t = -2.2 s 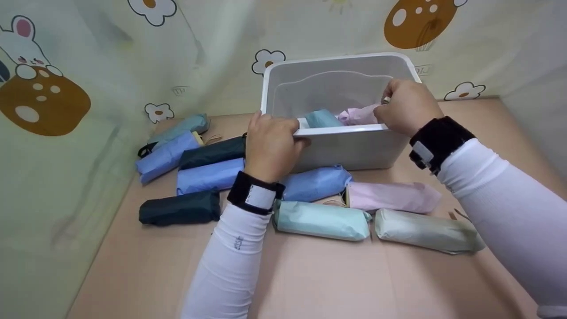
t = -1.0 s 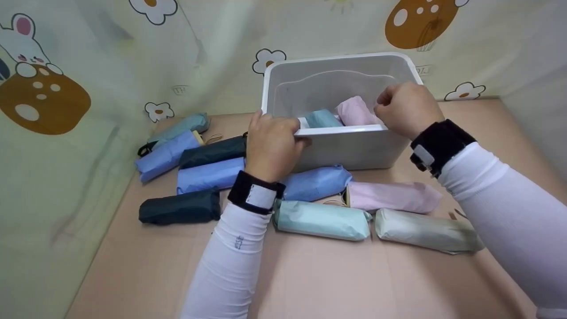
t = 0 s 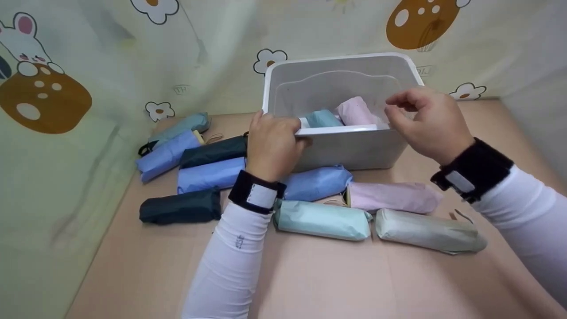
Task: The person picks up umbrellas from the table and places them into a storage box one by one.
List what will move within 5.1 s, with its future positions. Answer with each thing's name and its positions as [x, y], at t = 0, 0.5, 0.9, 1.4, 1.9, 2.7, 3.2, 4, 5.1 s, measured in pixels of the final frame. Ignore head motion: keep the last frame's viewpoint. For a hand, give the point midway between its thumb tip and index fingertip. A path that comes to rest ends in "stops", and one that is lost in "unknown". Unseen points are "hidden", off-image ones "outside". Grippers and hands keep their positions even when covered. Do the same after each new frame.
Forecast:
right hand: [383, 110] [385, 139] [386, 153] [382, 180] [384, 195] [388, 208] [388, 212] [387, 214] [385, 204]

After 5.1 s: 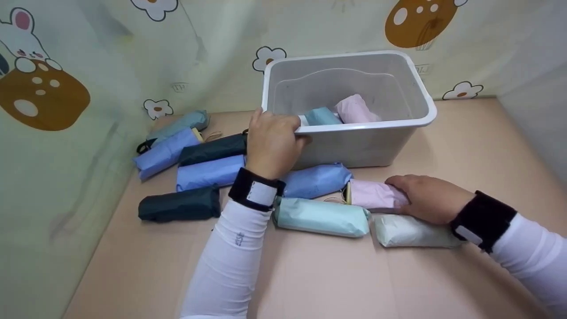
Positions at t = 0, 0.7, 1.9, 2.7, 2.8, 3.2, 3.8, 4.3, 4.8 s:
pink folded umbrella: [385, 195] [390, 171] [375, 80] [372, 86] [372, 88] [371, 94] [370, 95] stops
right hand: [383, 201] [398, 181] [378, 92] [379, 90] [379, 89] [381, 96] [382, 100] [382, 103] [380, 104]

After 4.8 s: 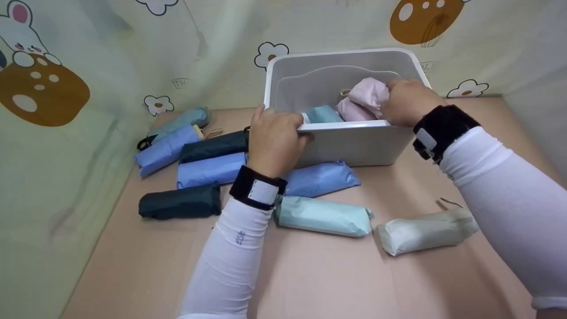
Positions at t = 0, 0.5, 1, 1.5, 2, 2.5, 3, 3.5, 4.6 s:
pink folded umbrella: [371, 95] [371, 98] [378, 108] stops
pale gray-green folded umbrella: [427, 231] [427, 231] [427, 231] [427, 231] [427, 231] [427, 231] [427, 231] [406, 234] [406, 233]
right hand: [384, 102] [381, 99] [381, 99] [377, 95] [372, 106] [367, 181] [387, 220] [389, 233] [391, 244]

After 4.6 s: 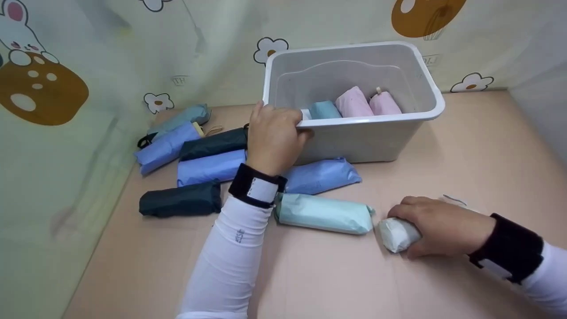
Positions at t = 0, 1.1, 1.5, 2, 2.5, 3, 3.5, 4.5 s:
pale gray-green folded umbrella: [406, 232] [401, 220] [401, 213] [400, 199] [413, 193] [423, 194] [437, 195] [437, 128]
right hand: [392, 241] [386, 224] [384, 216] [388, 199] [400, 185] [414, 185] [420, 191] [427, 126]

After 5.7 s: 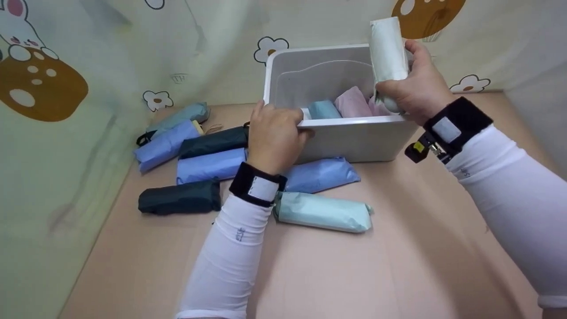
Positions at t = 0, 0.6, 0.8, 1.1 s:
pale gray-green folded umbrella: [390, 65] [380, 75] [379, 76] hidden
right hand: [387, 65] [379, 73] [377, 74] unknown

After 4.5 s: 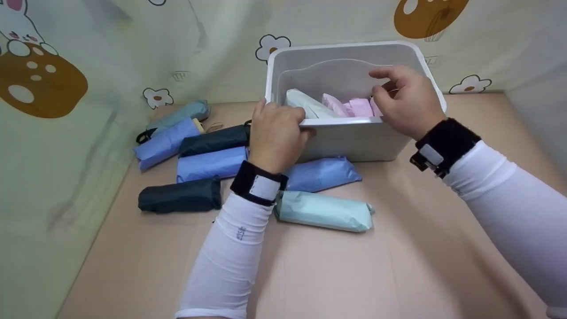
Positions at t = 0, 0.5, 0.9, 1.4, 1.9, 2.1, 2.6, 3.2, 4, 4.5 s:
mint green folded umbrella: [325, 211] [325, 211] [325, 211] [325, 211] [325, 211] [325, 211] [325, 211] [322, 210] [326, 218] [335, 204]
right hand: [369, 83] [365, 102] [357, 126] [355, 143] [347, 159] [343, 166] [326, 199] [324, 213] [327, 218] [334, 208]

